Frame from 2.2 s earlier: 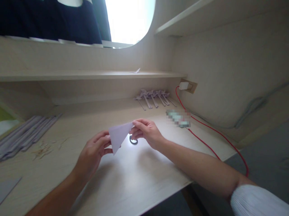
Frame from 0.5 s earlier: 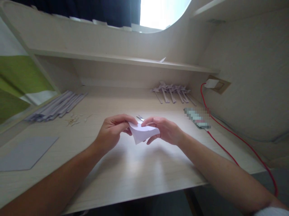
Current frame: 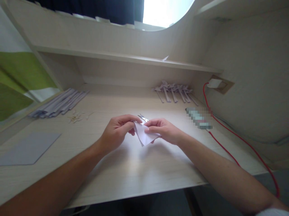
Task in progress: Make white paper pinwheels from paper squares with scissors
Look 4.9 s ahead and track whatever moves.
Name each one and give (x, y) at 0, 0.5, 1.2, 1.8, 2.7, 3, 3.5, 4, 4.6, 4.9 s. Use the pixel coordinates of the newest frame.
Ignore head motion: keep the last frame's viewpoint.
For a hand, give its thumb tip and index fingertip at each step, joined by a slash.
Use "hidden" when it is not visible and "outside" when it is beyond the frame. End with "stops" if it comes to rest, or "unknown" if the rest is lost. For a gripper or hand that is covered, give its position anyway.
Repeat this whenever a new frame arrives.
creased white paper square: (145, 134) (146, 133) (145, 133) (145, 133) (148, 127) (150, 126) (150, 119) (147, 124) (148, 125) (145, 127)
left hand: (135, 125)/(143, 125) (133, 122)/(140, 121) (139, 121)/(138, 122) (138, 123)/(136, 122) (139, 120)/(137, 120) (142, 123)/(141, 123) (140, 119)/(140, 118) (139, 124)/(141, 119) (139, 125)/(140, 120) (135, 120)/(136, 116)
right hand: (145, 131)/(141, 130) (145, 128)/(142, 128) (145, 124)/(143, 126) (144, 145)/(138, 130) (150, 126)/(146, 120) (149, 123)/(148, 121) (148, 121)/(149, 121) (147, 124)/(146, 121) (148, 122)/(146, 120) (150, 121)/(147, 119)

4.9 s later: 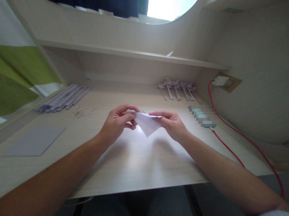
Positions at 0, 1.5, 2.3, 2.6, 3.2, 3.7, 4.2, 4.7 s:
creased white paper square: (148, 123) (148, 119) (150, 117) (153, 114) (152, 115) (144, 117) (149, 116) (151, 116)
left hand: (138, 116)/(139, 112) (141, 118)/(139, 122) (147, 122)/(146, 129) (145, 121)/(143, 125) (146, 123)/(144, 128) (145, 122)/(143, 128) (146, 124)/(145, 127) (146, 124)/(145, 130)
right hand: (153, 117)/(150, 115) (148, 118)/(150, 126) (144, 125)/(147, 117) (144, 132)/(147, 116) (152, 116)/(153, 124) (146, 126)/(141, 109) unknown

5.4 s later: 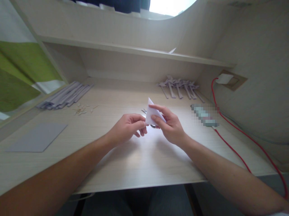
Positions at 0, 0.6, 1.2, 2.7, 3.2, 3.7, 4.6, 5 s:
creased white paper square: (153, 114) (153, 114) hidden (227, 17) outside outside (196, 15) (202, 33)
right hand: (153, 117)/(149, 106) (152, 117)/(153, 101) unknown

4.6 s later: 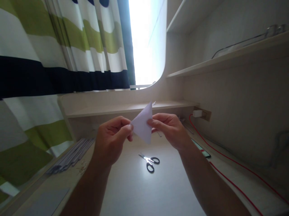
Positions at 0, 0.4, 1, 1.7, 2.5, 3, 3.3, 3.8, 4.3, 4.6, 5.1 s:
creased white paper square: (144, 124) (148, 128) (144, 118) (148, 129) (145, 134) (135, 141) (136, 132) (135, 124) (131, 157) (124, 170) (123, 176)
stack of white paper squares: (48, 202) (48, 202) (48, 202) (48, 202) (48, 202) (48, 202) (48, 202) (48, 202) (48, 202) (48, 202) (54, 205)
left hand: (132, 126)/(134, 132) (136, 128)/(137, 136) (132, 122)/(133, 121) (139, 132)/(139, 130) (139, 132)/(140, 127) (132, 134)/(131, 137) (132, 128)/(130, 130) (129, 122)/(127, 123) (126, 157)/(125, 158) (118, 178)/(117, 181) (55, 209)/outside
right hand: (147, 120)/(145, 124) (154, 113)/(149, 121) (147, 125)/(144, 123) (152, 117)/(152, 103) (153, 117)/(155, 120) (151, 121)/(151, 127) (141, 129)/(139, 131) (136, 136)/(135, 139) (135, 173)/(138, 176) (135, 179)/(137, 184) (134, 184)/(138, 193)

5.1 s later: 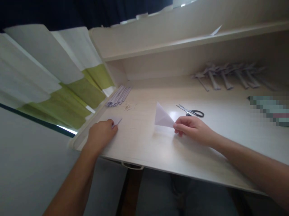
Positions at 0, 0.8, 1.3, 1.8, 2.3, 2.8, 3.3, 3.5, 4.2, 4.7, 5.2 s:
creased white paper square: (163, 117) (164, 117) (165, 116) (165, 116) (165, 112) (158, 122) (196, 84) (196, 80) (196, 58) (202, 55) (196, 62)
stack of white paper squares: (115, 122) (115, 119) (129, 125) (128, 128) (118, 123) (112, 123) stops
left hand: (116, 124)/(112, 128) (114, 122)/(112, 123) (121, 134)/(122, 126) (120, 135)/(121, 126) (114, 129)/(115, 126) (153, 111)/(149, 104) (184, 81)/(178, 80) (197, 69)/(190, 78) (192, 50)/(183, 68) (178, 61)/(167, 73) (192, 69)/(197, 54)
right hand: (174, 125)/(177, 133) (174, 124)/(179, 134) (174, 124)/(179, 133) (173, 123)/(180, 133) (174, 121)/(177, 130) (172, 129)/(174, 132) (219, 68)/(213, 78) (218, 55)/(214, 67) (215, 32)/(212, 43) (228, 29)/(224, 40) (218, 44)/(216, 52)

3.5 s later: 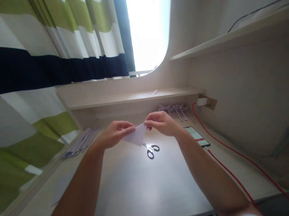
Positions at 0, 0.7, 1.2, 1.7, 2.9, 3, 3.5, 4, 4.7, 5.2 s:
creased white paper square: (137, 135) (137, 119) (142, 116) (140, 119) (127, 109) (125, 108) (126, 100) (120, 98) (117, 99) (117, 100)
black-handled scissors: (150, 149) (150, 149) (150, 149) (150, 149) (148, 147) (149, 149) (149, 150) (150, 116) (146, 120) (145, 122)
left hand: (136, 129)/(136, 131) (133, 116)/(132, 124) (128, 120)/(123, 126) (137, 124)/(140, 114) (125, 109)/(124, 116) (124, 107)/(123, 115) (126, 100)/(126, 109) (119, 99)/(117, 107) (114, 100)/(115, 105) (114, 102)/(116, 107)
right hand: (144, 123)/(145, 127) (144, 107)/(144, 111) (150, 105)/(151, 109) (149, 109)/(149, 112) (145, 148)/(150, 144) (147, 155)/(151, 148) (152, 152)/(155, 149) (141, 114)/(147, 118) (136, 118)/(141, 121) (135, 119)/(140, 123)

